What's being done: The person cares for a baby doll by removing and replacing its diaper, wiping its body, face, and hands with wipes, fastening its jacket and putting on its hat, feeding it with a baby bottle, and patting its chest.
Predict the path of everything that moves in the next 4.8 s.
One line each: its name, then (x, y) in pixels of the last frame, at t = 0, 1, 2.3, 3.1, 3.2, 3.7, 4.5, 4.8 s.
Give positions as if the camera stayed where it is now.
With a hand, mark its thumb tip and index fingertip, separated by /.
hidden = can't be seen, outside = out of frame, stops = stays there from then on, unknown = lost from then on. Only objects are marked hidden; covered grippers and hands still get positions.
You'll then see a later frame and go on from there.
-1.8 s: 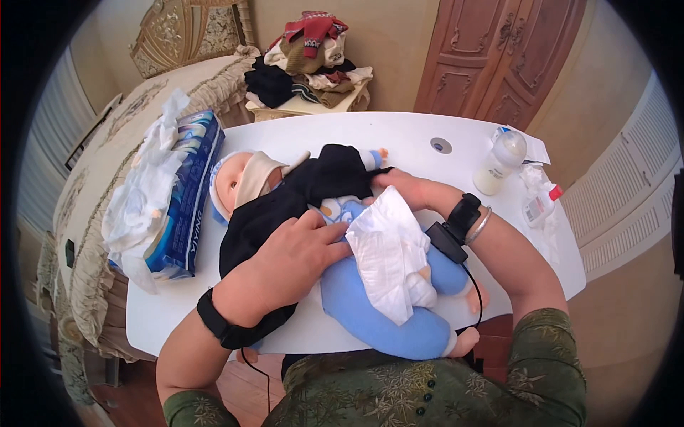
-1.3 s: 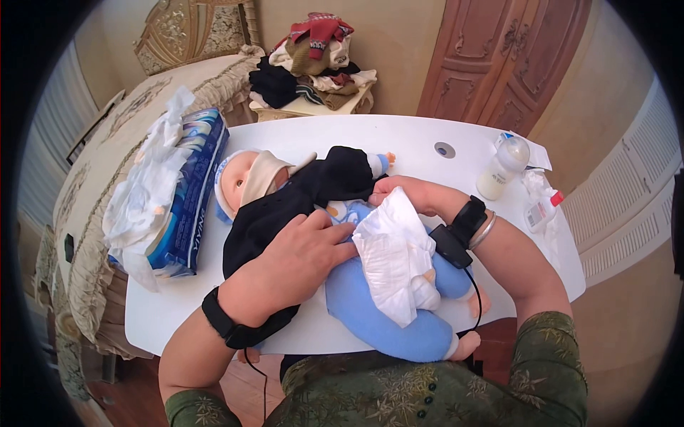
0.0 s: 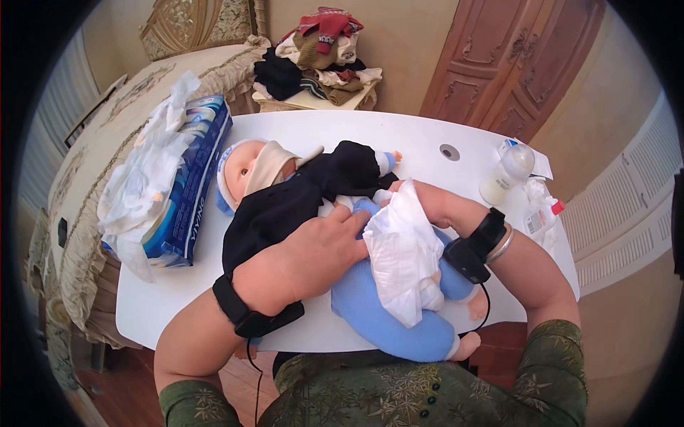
baby doll: (338, 213) (338, 213) (338, 213) (338, 213) (338, 213) (338, 213) (342, 218) (345, 228)
white diaper: (404, 254) (407, 254) (387, 289) (399, 290) (398, 290) (399, 290) (392, 278) (398, 274)
left hand: (342, 256)/(368, 240) (345, 259)/(360, 245) (344, 262)/(389, 240) (352, 268)/(387, 249) (352, 268)/(387, 249) (351, 272)/(385, 251) (323, 258)/(362, 208) (324, 262)/(376, 207)
right hand: (379, 214)/(368, 208) (387, 182)/(389, 189) (396, 292)/(382, 265) (417, 194)/(423, 193) (407, 212)/(415, 209) (402, 180)/(403, 180) (372, 209)/(369, 207) (387, 221)/(379, 217)

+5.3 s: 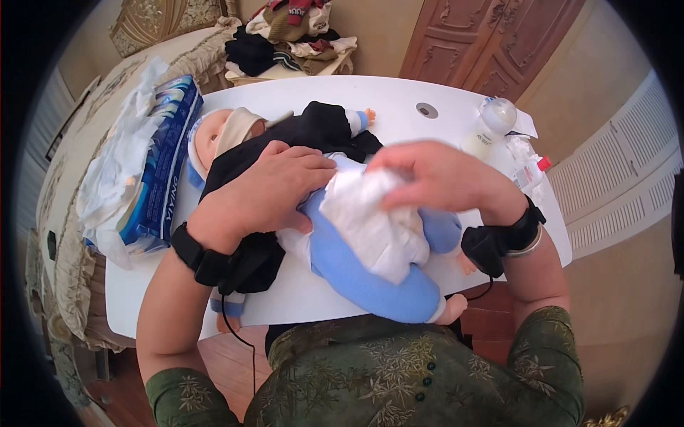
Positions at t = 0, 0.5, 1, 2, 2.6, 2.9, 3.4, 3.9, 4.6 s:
white diaper: (374, 222) (370, 190) (359, 191) (362, 210) (360, 207) (355, 209) stops
left hand: (298, 225)/(336, 177) (300, 225)/(328, 180) (297, 229)/(328, 178) (324, 202)/(375, 177) (325, 232)/(331, 225) (307, 246)/(299, 241) (297, 243)/(285, 242) (274, 226)/(266, 228) (273, 235)/(272, 230)
right hand: (386, 206)/(368, 180) (375, 123)/(369, 145) (339, 124)/(340, 134) (324, 150)/(332, 156) (328, 141)/(336, 151) (341, 137)/(341, 148) (351, 144)/(348, 132) (347, 156)/(346, 164) (340, 170)/(333, 163)

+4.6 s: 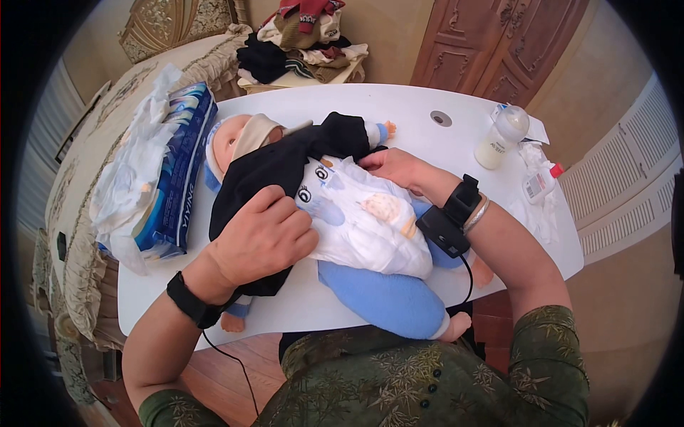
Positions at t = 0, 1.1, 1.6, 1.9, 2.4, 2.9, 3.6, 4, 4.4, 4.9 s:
baby doll: (325, 194) (325, 194) (325, 194) (325, 194) (325, 194) (325, 194) (323, 193) (325, 191) (338, 192) (345, 192)
white diaper: (368, 219) (363, 191) (362, 197) (361, 200) (364, 205) (365, 204) (368, 207) (368, 207) (369, 203) (364, 200)
left hand: (294, 245)/(293, 240) (289, 246)/(284, 228) (285, 243)/(273, 210) (274, 231)/(277, 211) (292, 215)/(281, 213) (301, 234)/(293, 204) (411, 304)/(445, 286) (389, 315)/(411, 301) (378, 317)/(407, 300) (374, 315)/(405, 302)
right hand: (358, 180)/(350, 172) (306, 253)/(309, 229) (305, 260)/(309, 248) (304, 260)/(292, 255) (313, 280)/(294, 263) (328, 281)/(316, 266) (438, 227)/(426, 198) (436, 202)/(431, 178) (427, 216)/(419, 200) (400, 216)/(391, 215)

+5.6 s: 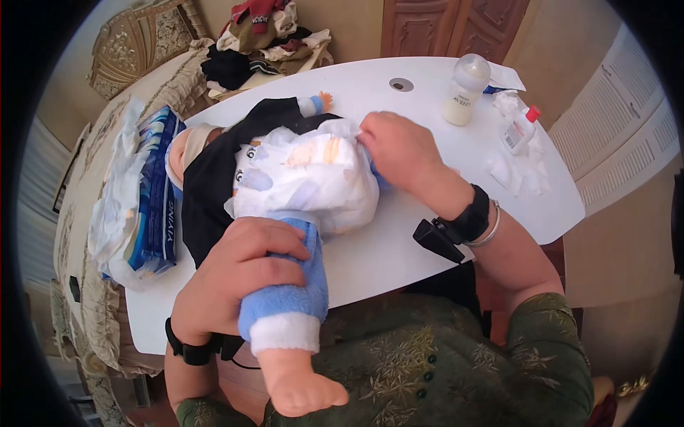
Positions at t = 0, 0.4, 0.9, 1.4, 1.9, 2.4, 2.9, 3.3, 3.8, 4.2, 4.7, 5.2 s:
baby doll: (263, 178) (260, 179) (247, 186) (247, 186) (231, 197) (231, 197) (264, 170) (272, 158) (307, 182) stops
white diaper: (310, 176) (303, 183) (290, 186) (338, 249) stops
black doll jacket: (214, 171) (214, 171) (214, 171) (214, 171) (214, 178) (237, 187) (254, 133) (251, 128) (273, 149) (283, 148) (292, 149) (294, 169)
left hand: (296, 316)/(303, 281) (299, 312)/(310, 275) (346, 310)/(373, 271) (277, 260)/(243, 212) (206, 234)/(197, 236) (314, 268)/(291, 250) (260, 221)/(241, 203) (269, 226)/(274, 209) (257, 276)/(248, 265) (306, 324)/(310, 323) (280, 220)/(266, 208) (316, 290)/(316, 281)
right hand: (365, 134)/(369, 134) (374, 142)/(377, 133) (350, 214)/(310, 192) (401, 216)/(380, 169) (298, 131)/(294, 122) (358, 147)/(355, 138) (346, 178)/(335, 177) (357, 161)/(338, 165) (409, 194)/(412, 189) (408, 237)/(420, 232) (358, 177)/(363, 171) (332, 228)/(341, 218)

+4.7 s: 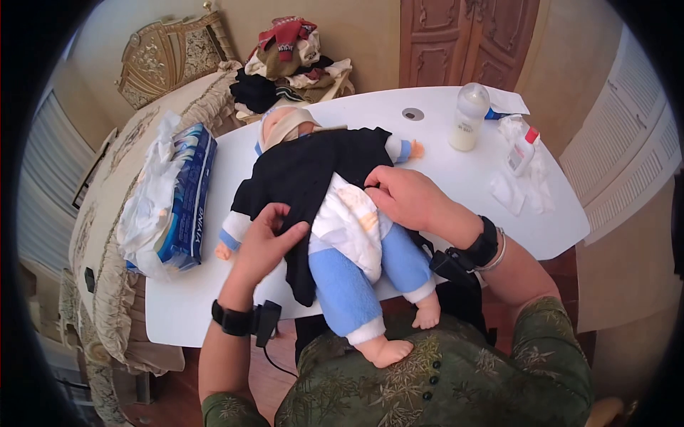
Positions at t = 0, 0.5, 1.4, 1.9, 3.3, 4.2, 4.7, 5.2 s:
black doll jacket: (315, 168) (317, 182) (307, 177) (303, 177) (310, 173) (306, 175) stops
left hand: (303, 226)/(291, 217) (329, 284)/(330, 274) (333, 222)/(313, 208) (319, 212)/(317, 210) (318, 201)/(321, 195) (320, 203)/(320, 199) (315, 204)/(316, 202) (314, 199)/(317, 200)
right hand: (369, 193)/(374, 189) (345, 233)/(353, 225) (341, 205)/(337, 200) (334, 203)/(332, 198) (334, 201)/(336, 199) (337, 201)/(338, 198) (332, 203)/(334, 199) (331, 206)/(333, 201)

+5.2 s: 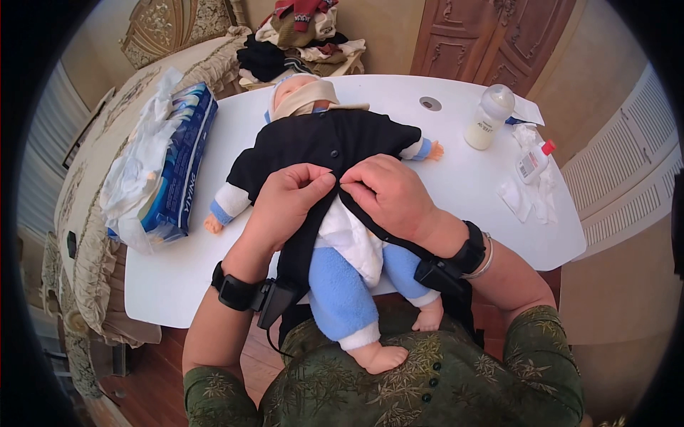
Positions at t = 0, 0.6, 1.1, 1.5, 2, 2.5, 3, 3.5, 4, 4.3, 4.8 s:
black doll jacket: (325, 151) (324, 151) (323, 151) (324, 150) (324, 151) (324, 152) (323, 154) (323, 154) (322, 156) (319, 166) (326, 180)
left hand: (330, 177)/(332, 179) (329, 175)/(333, 177) (334, 187)/(335, 180) (344, 188)/(341, 178) (334, 192)/(336, 178) (334, 188)/(333, 177) (335, 189)/(332, 179) (333, 191)/(327, 181) (333, 199)/(322, 182) (306, 256)/(288, 247) (356, 353)/(379, 319)
right hand: (349, 188)/(352, 182) (350, 185)/(353, 181) (351, 187)/(353, 183) (350, 175)/(355, 169) (352, 175)/(360, 163) (346, 180)/(357, 163) (347, 183)/(356, 166) (350, 179)/(360, 162) (353, 190)/(364, 171) (397, 233)/(398, 206) (408, 243)/(397, 219)

